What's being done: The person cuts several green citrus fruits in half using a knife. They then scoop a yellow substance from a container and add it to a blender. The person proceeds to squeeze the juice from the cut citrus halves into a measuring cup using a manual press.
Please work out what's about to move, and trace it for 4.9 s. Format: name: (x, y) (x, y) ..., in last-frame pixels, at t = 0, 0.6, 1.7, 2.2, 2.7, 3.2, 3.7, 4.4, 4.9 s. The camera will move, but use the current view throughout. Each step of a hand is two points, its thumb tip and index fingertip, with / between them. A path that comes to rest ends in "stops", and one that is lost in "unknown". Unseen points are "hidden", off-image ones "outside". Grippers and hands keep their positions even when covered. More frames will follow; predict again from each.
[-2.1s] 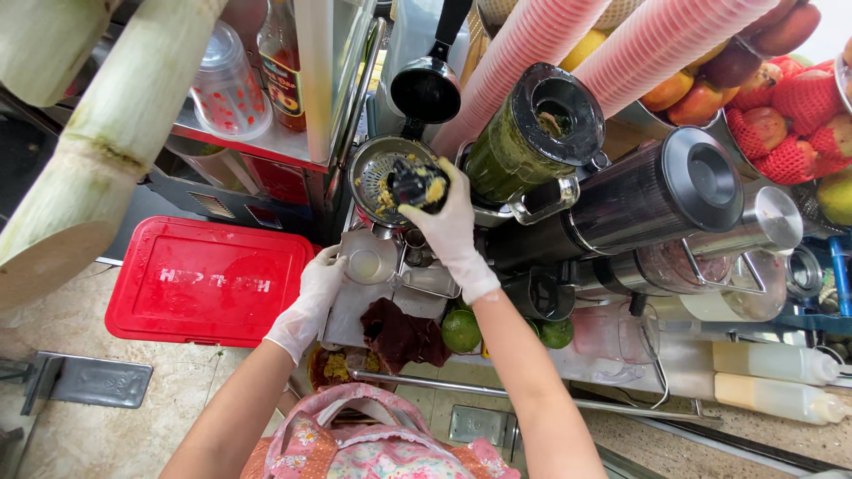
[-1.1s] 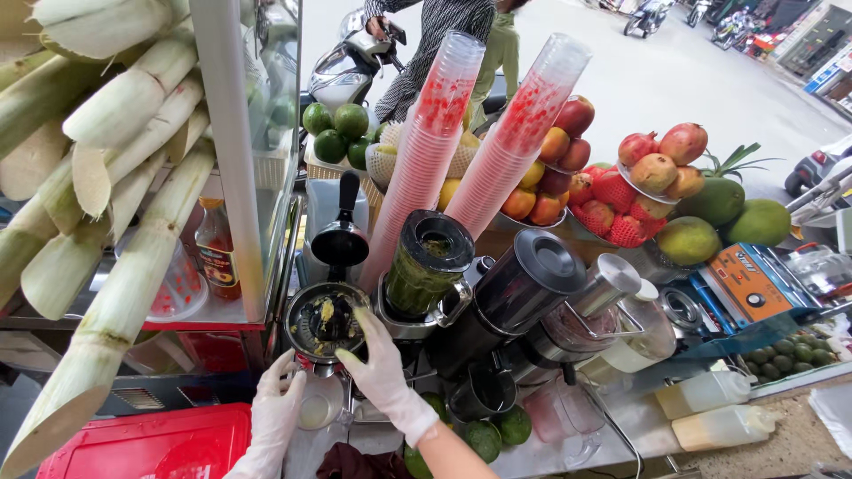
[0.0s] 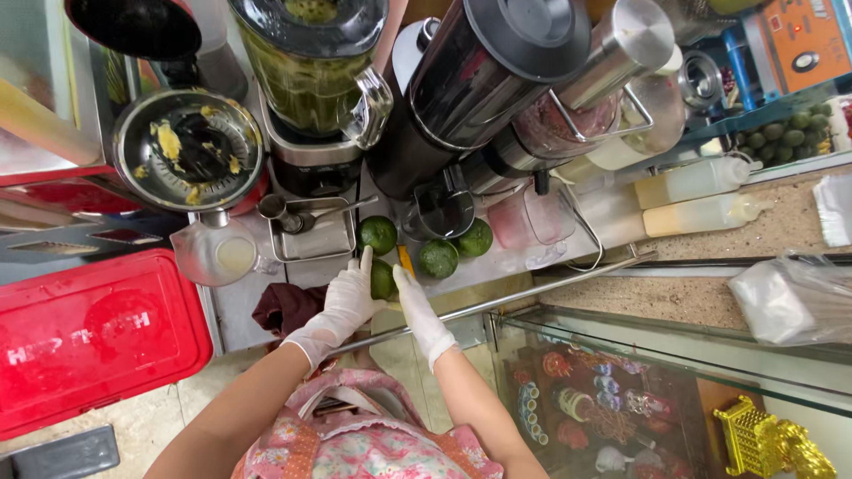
green citrus fruit / half: (381, 279) (366, 265) (158, 158) (117, 151) hidden hidden hidden hidden hidden
yellow-handled knife: (405, 259) (384, 258) (395, 289) (395, 289) hidden hidden hidden hidden hidden
left hand: (384, 307)/(364, 248) (377, 296)/(360, 233) (255, 291)/(241, 294) (253, 275)/(255, 279) (179, 97)/(160, 76) (189, 64)/(185, 57) (190, 81)/(181, 66) (217, 79)/(211, 72) (214, 93)/(210, 83)
right hand: (398, 268)/(395, 265) (394, 253)/(377, 230) (192, 175)/(189, 105) (158, 168)/(142, 119) (135, 134)/(132, 94) (139, 126)/(136, 103) (153, 138)/(140, 104) (173, 139)/(176, 110) (191, 128)/(186, 101)

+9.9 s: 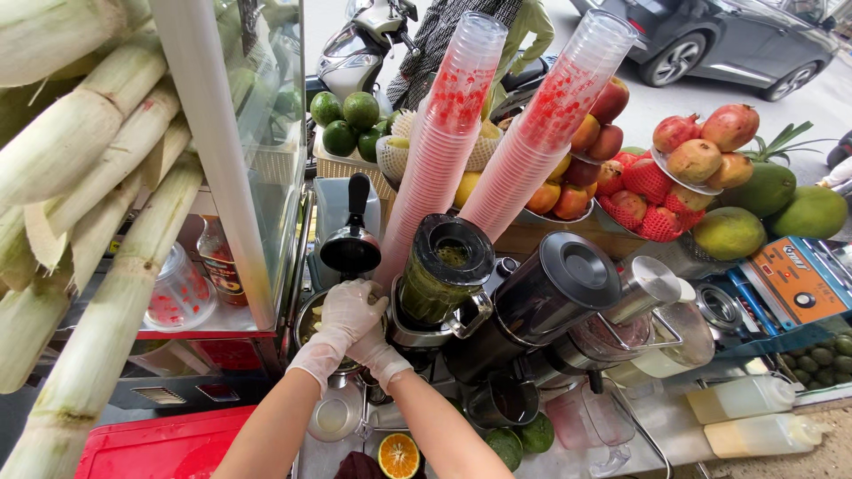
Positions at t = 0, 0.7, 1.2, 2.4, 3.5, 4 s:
right hand: (322, 332)/(329, 317) (323, 329)/(333, 313) (326, 327)/(330, 312) (324, 313)/(312, 307) (333, 327)/(340, 302) (327, 329)/(334, 301)

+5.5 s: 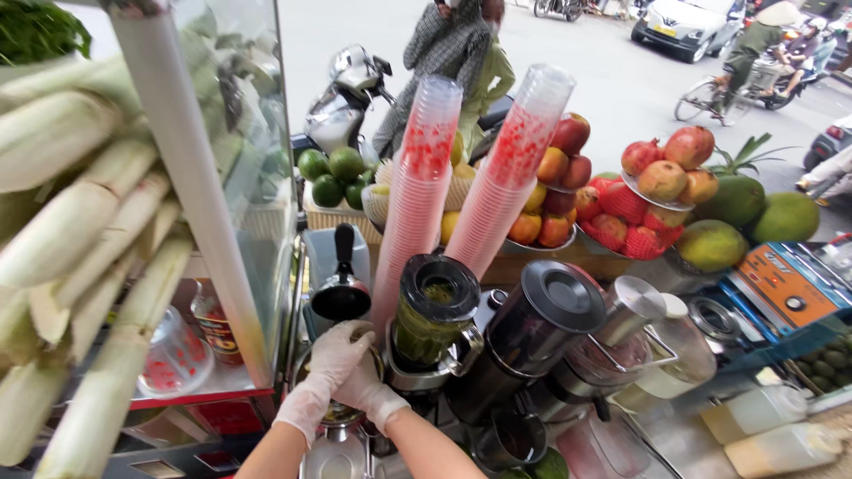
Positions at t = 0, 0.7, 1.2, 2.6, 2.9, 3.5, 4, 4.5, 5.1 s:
left hand: (370, 333)/(368, 324) outside/(256, 478) outside (366, 358)/(361, 343) (376, 364)/(368, 348) (369, 357)/(364, 347) (310, 449)/(279, 436) outside (335, 442)/(284, 422)
right hand: (323, 371)/(329, 350) (306, 386)/(319, 366) (309, 386)/(314, 373) (337, 365)/(340, 346) (334, 379)/(335, 357) (338, 377)/(336, 350) (318, 390)/(317, 372) (318, 387)/(321, 362) (320, 382)/(321, 364)

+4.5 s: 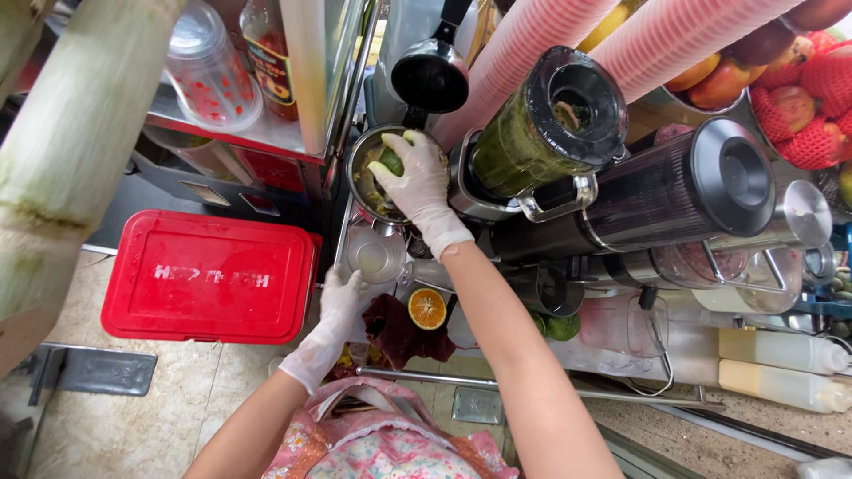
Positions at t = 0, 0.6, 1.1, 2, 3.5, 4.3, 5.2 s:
green citrus fruit / half: (390, 162) (397, 159) (392, 161) (388, 168) (445, 203) (462, 350) (438, 318)
green citrus half: (426, 309) (426, 309) (426, 309) (430, 315) (427, 315) (420, 310) (406, 162)
left hand: (360, 268)/(335, 255) (375, 227)/(329, 189) (320, 247)/(288, 217) (441, 341)/(428, 304) (437, 342)/(426, 294) (437, 331)/(420, 280) (348, 283)/(292, 227)
right hand: (377, 167)/(387, 140) (382, 163)/(388, 142) (375, 158)/(384, 144) (375, 161)/(382, 153) (464, 189)/(443, 164) (477, 344)/(473, 330) (386, 186)/(407, 138)

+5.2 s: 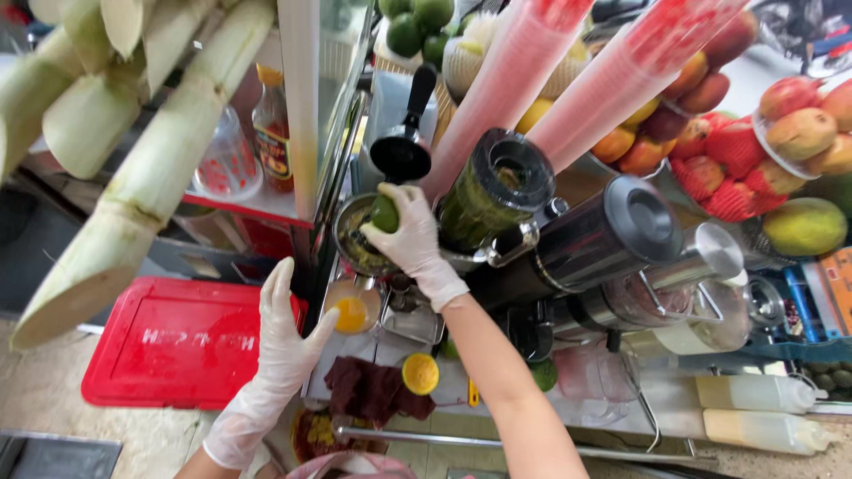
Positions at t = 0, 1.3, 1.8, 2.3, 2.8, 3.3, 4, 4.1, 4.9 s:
left hand: (334, 313)/(287, 263) (425, 192)/(425, 181) (410, 186)/(413, 173) (423, 190)/(425, 176) (406, 178)/(414, 168) (415, 181)/(416, 170) (411, 187)/(409, 176) stops
right hand: (367, 230)/(384, 191) (360, 211)/(369, 191) (358, 210)/(363, 193) (365, 205)/(377, 185) (354, 197)/(364, 183) (359, 203)/(366, 192) stops

